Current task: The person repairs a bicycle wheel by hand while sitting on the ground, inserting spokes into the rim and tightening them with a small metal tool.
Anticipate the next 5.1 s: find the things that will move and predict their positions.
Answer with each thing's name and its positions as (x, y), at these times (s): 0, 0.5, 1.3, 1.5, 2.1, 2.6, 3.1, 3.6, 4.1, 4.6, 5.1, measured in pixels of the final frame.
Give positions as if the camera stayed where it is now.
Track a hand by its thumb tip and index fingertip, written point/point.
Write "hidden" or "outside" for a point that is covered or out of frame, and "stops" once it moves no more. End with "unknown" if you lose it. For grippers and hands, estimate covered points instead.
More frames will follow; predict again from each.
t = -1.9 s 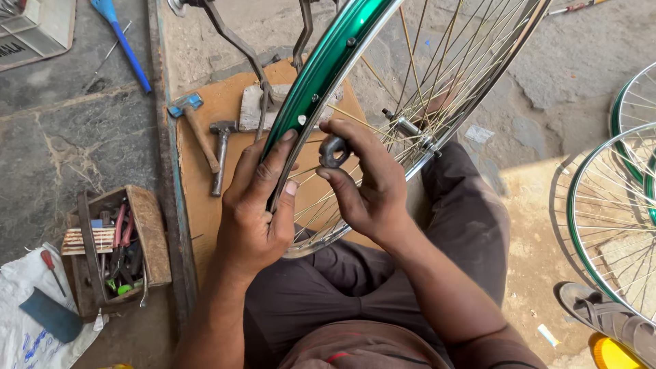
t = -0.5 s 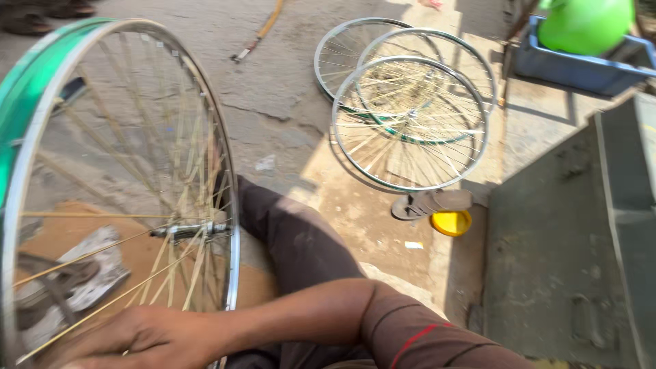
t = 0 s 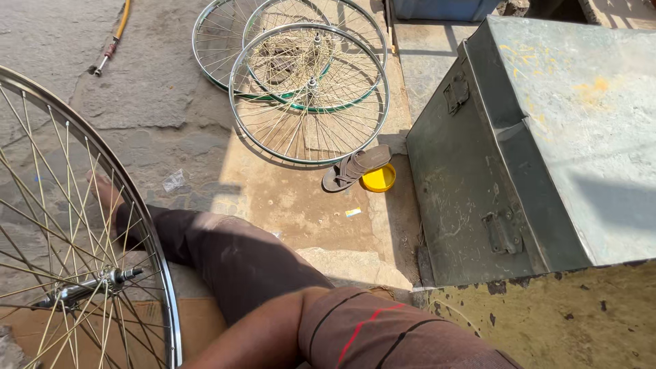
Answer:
green-rimmed bicycle wheel: (69, 287) (132, 228) outside outside outside outside outside outside outside outside outside

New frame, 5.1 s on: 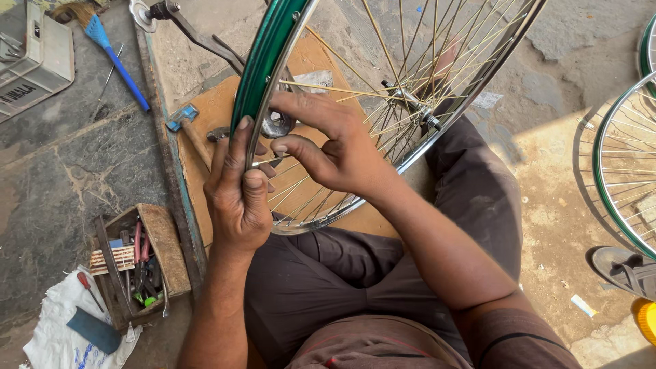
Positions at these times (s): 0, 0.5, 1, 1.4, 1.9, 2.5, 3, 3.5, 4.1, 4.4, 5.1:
green-rimmed bicycle wheel: (408, 103) (412, 98) (410, 111) (424, 93) (424, 94) (415, 108) (416, 115) (425, 107) (416, 105) (420, 103) (435, 72)
small round metal spoke wrench: (277, 122) (284, 134) (280, 136) (289, 133) (326, 121) (329, 162) (316, 167) (326, 170) (320, 157) (316, 151) (419, 86)
left hand: (255, 174)/(246, 119) (266, 181)/(254, 133) (257, 183)/(258, 141) (265, 180)/(262, 135) (298, 187)/(287, 152) (305, 196)/(298, 156) (292, 195)/(288, 161) (298, 198)/(294, 161) (294, 190)/(289, 155) (289, 187)/(286, 153) (338, 177)/(327, 130)
right hand: (278, 144)/(270, 99) (266, 128)/(287, 112) (276, 151)/(276, 109) (275, 135)/(276, 96) (309, 126)/(326, 110) (331, 159)/(323, 148) (311, 190)/(299, 165) (306, 171)/(319, 154) (296, 162)/(304, 129) (309, 172)/(294, 166) (411, 96)/(407, 84)

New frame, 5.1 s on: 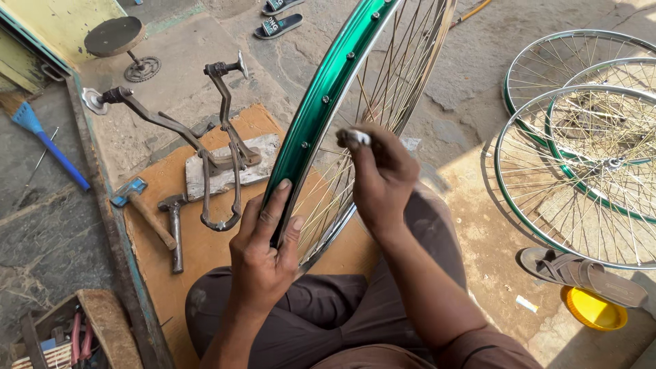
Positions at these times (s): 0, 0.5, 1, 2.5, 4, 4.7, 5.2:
green-rimmed bicycle wheel: (364, 128) (374, 147) (370, 146) (343, 150) (348, 151) (346, 162) (347, 166)
small round metal spoke wrench: (354, 138) (295, 187) (273, 181) (252, 182) (261, 188) (290, 191) (256, 203)
left hand: (299, 218)/(286, 179) (291, 231)/(275, 185) (271, 227)/(253, 184) (253, 215)/(236, 182) (256, 224)/(243, 191) (247, 246)/(232, 207) (241, 239)/(232, 206)
right hand: (349, 147)/(344, 138) (295, 181)/(279, 174) (286, 183)/(271, 177) (260, 188)/(254, 161) (255, 206)/(252, 181) (285, 205)/(285, 178) (261, 194)/(248, 194)

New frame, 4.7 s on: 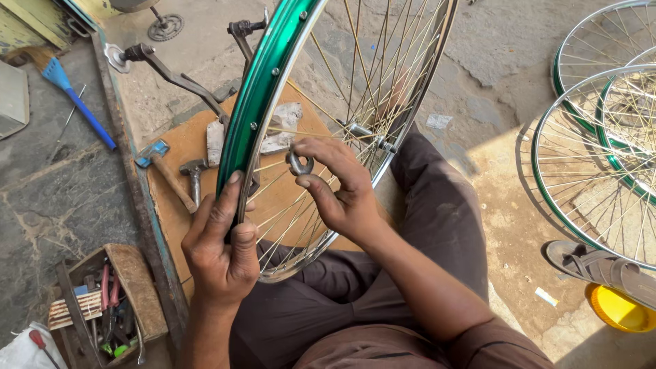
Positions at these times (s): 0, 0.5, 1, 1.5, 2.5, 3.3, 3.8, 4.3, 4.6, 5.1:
small round metal spoke wrench: (299, 162) (263, 172) (263, 163) (283, 170) (292, 138) (279, 157) (267, 168) (283, 169) (291, 152) (306, 167)
left hand: (251, 217)/(237, 175) (245, 209)/(237, 174) (247, 204)/(241, 168) (263, 211)/(254, 176) (257, 202)/(244, 163) (255, 203)/(245, 164) (251, 206)/(240, 169) (260, 205)/(250, 168) (267, 205)/(255, 168) (266, 210)/(242, 172)
right hand: (294, 177)/(294, 147) (268, 164)/(255, 163) (262, 196)/(246, 163) (273, 181)/(282, 157) (281, 166)/(283, 123) (252, 160)/(253, 142) (263, 178)/(272, 143) (275, 183)/(265, 167) (266, 153)/(282, 134) (308, 172)/(312, 150)

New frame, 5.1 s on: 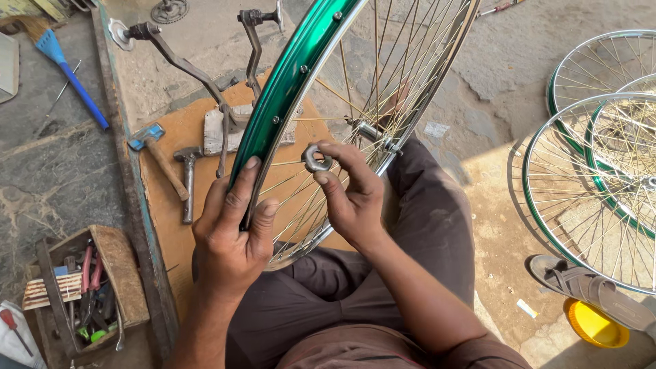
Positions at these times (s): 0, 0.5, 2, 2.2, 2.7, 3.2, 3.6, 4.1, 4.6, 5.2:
green-rimmed bicycle wheel: (371, 133) (374, 135) (370, 124) (374, 121) (386, 127) (367, 130) (363, 125) (366, 128) (366, 135) (373, 140)
small round metal spoke wrench: (317, 159) (277, 171) (325, 160) (317, 178) (313, 173) (308, 168) (304, 164) hidden hidden (322, 174)
left hand: (274, 199)/(253, 158) (257, 198)/(252, 158) (293, 208)/(280, 169) (301, 214)/(288, 177) (308, 221)/(297, 179) (306, 207)/(296, 167) (293, 199)/(281, 162) (294, 208)/(282, 170) (306, 191)/(295, 151) (300, 213)/(287, 170)
right hand: (319, 164)/(324, 142) (284, 176)/(269, 161) (309, 174)/(328, 139) (311, 191)/(314, 159) (321, 202)/(298, 175) (296, 172)/(316, 159) (289, 175)/(285, 157) (281, 175)/(299, 161) (299, 177)/(304, 133) (316, 178)/(302, 152)

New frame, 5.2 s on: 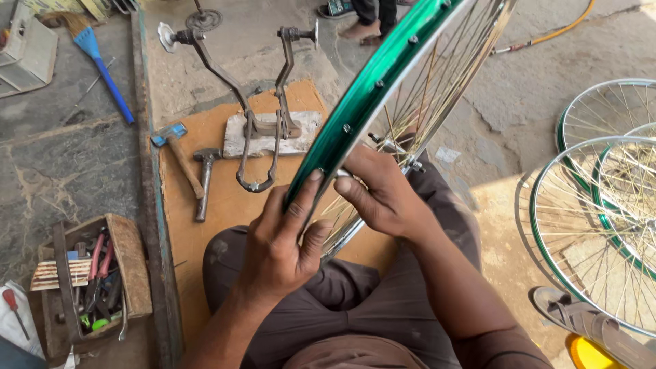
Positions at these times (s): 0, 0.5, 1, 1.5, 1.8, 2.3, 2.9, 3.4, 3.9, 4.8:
green-rimmed bicycle wheel: (394, 146) (409, 128) (408, 127) (407, 134) (420, 136) (422, 121) (425, 133) (428, 142) (428, 132) (425, 148)
small round metal spoke wrench: (342, 175) (327, 152) (326, 162) (335, 168) (330, 162) (362, 100) (321, 164) (321, 167) (322, 159) (332, 192)
left hand: (320, 211)/(312, 169) (306, 198)/(300, 157) (305, 201)/(298, 160) (312, 204)/(309, 166) (309, 198)/(305, 162) (306, 183)/(294, 146) (306, 188)/(299, 151) (312, 192)/(305, 161) (311, 189)/(302, 156) (312, 222)/(301, 183)
right hand: (336, 178)/(324, 153) (308, 157)/(316, 128) (312, 168)/(326, 148) (313, 165)/(319, 143) (321, 182)/(318, 160) (357, 122)/(363, 103) (331, 171)/(324, 145) (306, 181)/(314, 153) (323, 167)/(330, 141) (340, 197)/(324, 181)

